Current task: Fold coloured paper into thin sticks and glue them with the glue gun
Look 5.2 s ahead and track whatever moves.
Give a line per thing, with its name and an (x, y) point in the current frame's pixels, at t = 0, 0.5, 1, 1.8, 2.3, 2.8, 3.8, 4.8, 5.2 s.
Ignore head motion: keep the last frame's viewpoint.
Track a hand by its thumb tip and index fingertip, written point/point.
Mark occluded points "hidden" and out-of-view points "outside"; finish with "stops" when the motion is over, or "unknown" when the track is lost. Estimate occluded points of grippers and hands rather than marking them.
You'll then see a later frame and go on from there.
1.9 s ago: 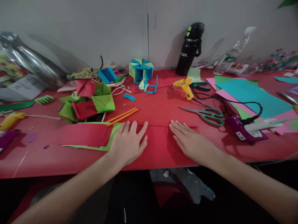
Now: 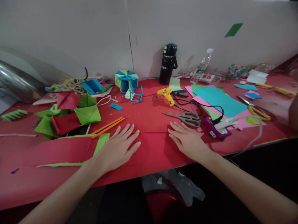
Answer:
red paper sheet with folds: (150, 154) (150, 154) (151, 155) (148, 105) (137, 97) (139, 96) (145, 103) (146, 101) (139, 103)
left hand: (138, 144)/(140, 132) (146, 131)/(144, 132) (147, 137)/(147, 136) (139, 111)/(136, 110) (130, 103)/(127, 104) (130, 105)/(127, 104) (144, 114)/(140, 110) (140, 119)/(138, 110) (136, 113)/(135, 108)
right hand: (171, 136)/(168, 131) (167, 133)/(167, 132) (164, 123)/(164, 124) (185, 117)/(184, 114) (188, 126)/(190, 122) unknown

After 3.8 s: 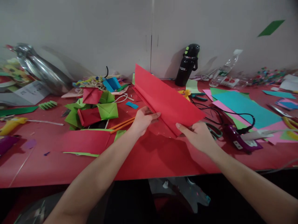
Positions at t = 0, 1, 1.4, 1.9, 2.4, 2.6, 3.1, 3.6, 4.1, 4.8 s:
red paper sheet with folds: (165, 103) (167, 100) (160, 101) (165, 109) (159, 114) (159, 116) (157, 114) (160, 109) (160, 111) (165, 114)
left hand: (163, 113)/(158, 109) (158, 118)/(157, 109) (156, 112)/(154, 106) (159, 111)/(156, 105) (150, 106)/(151, 111) (148, 108)/(145, 113) (142, 107)/(142, 102) (142, 100)/(140, 108) (145, 103)/(142, 104) (144, 104)/(143, 106)
right hand: (177, 125)/(191, 136) (180, 120)/(180, 120) (172, 123)/(172, 126) (179, 124)/(178, 119) (165, 106)/(162, 106) (166, 107)/(163, 109) (165, 106)/(164, 109) (170, 103)/(168, 104) (170, 102)/(168, 103) (172, 105)/(176, 107)

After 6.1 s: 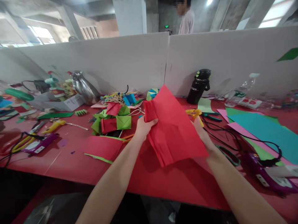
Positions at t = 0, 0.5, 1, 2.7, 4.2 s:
red paper sheet with folds: (171, 126) (166, 114) (175, 122) (177, 160) (180, 168)
left hand: (159, 118)/(154, 116) (144, 111)/(141, 109) (142, 120)/(143, 113) unknown
right hand: (197, 116)/(175, 115) (179, 125)/(180, 117) unknown

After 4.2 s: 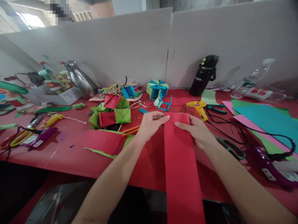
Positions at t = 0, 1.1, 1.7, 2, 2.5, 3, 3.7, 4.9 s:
red paper sheet with folds: (182, 162) (173, 161) (173, 160) (179, 161) (165, 150) (170, 141) (161, 122) (178, 151)
left hand: (171, 117)/(167, 117) (166, 116)/(163, 117) (165, 115)/(162, 115) (162, 113)/(159, 113) (156, 109)/(155, 110) (151, 106)/(148, 106) (136, 100)/(134, 102) (161, 110)/(159, 111)
right hand: (175, 123)/(176, 117) (182, 114)/(182, 120) (179, 118)/(183, 127) (176, 121)/(179, 129) (173, 129)/(174, 129) (172, 129)/(172, 131) (173, 130)/(171, 132) (178, 118)/(175, 122)

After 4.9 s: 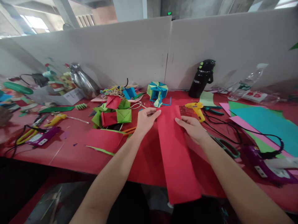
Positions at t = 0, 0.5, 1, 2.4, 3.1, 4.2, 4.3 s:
red paper sheet with folds: (176, 149) (172, 155) (172, 155) (173, 131) (171, 147) (163, 144) (163, 144)
left hand: (160, 111)/(158, 111) (165, 115)/(162, 115) (166, 116)/(162, 116) (147, 110)/(145, 108) (164, 130)/(164, 133) (169, 129)/(171, 131) (168, 129)/(170, 130)
right hand: (176, 118)/(174, 122) (180, 116)/(182, 124) (180, 116)/(182, 123) (179, 124)/(175, 124) (176, 136)/(176, 139) (177, 128)/(177, 130) (178, 128)/(177, 130)

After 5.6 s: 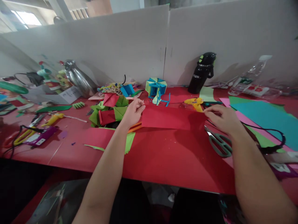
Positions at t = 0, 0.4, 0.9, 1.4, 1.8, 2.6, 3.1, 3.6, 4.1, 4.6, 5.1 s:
red paper sheet with folds: (173, 118) (174, 124) (161, 120) (164, 115) (169, 109) (171, 151) (166, 153) (170, 153) (166, 155) (167, 152) (166, 151)
left hand: (144, 106)/(144, 106) (146, 104)/(148, 104) (133, 100)/(135, 101) (133, 102)/(134, 102) (131, 95)/(140, 100) (176, 123)/(174, 123) (157, 126)/(165, 114) (165, 124)/(167, 118) stops
right hand: (205, 113)/(203, 113) (186, 118)/(185, 119) (193, 120)/(193, 122) (194, 112)/(194, 102) (185, 115)/(187, 112) (171, 117)/(178, 124) (179, 120)/(179, 120) (180, 122)/(189, 126) (180, 123)/(187, 127) (180, 119)/(187, 125) (181, 120)/(189, 126)

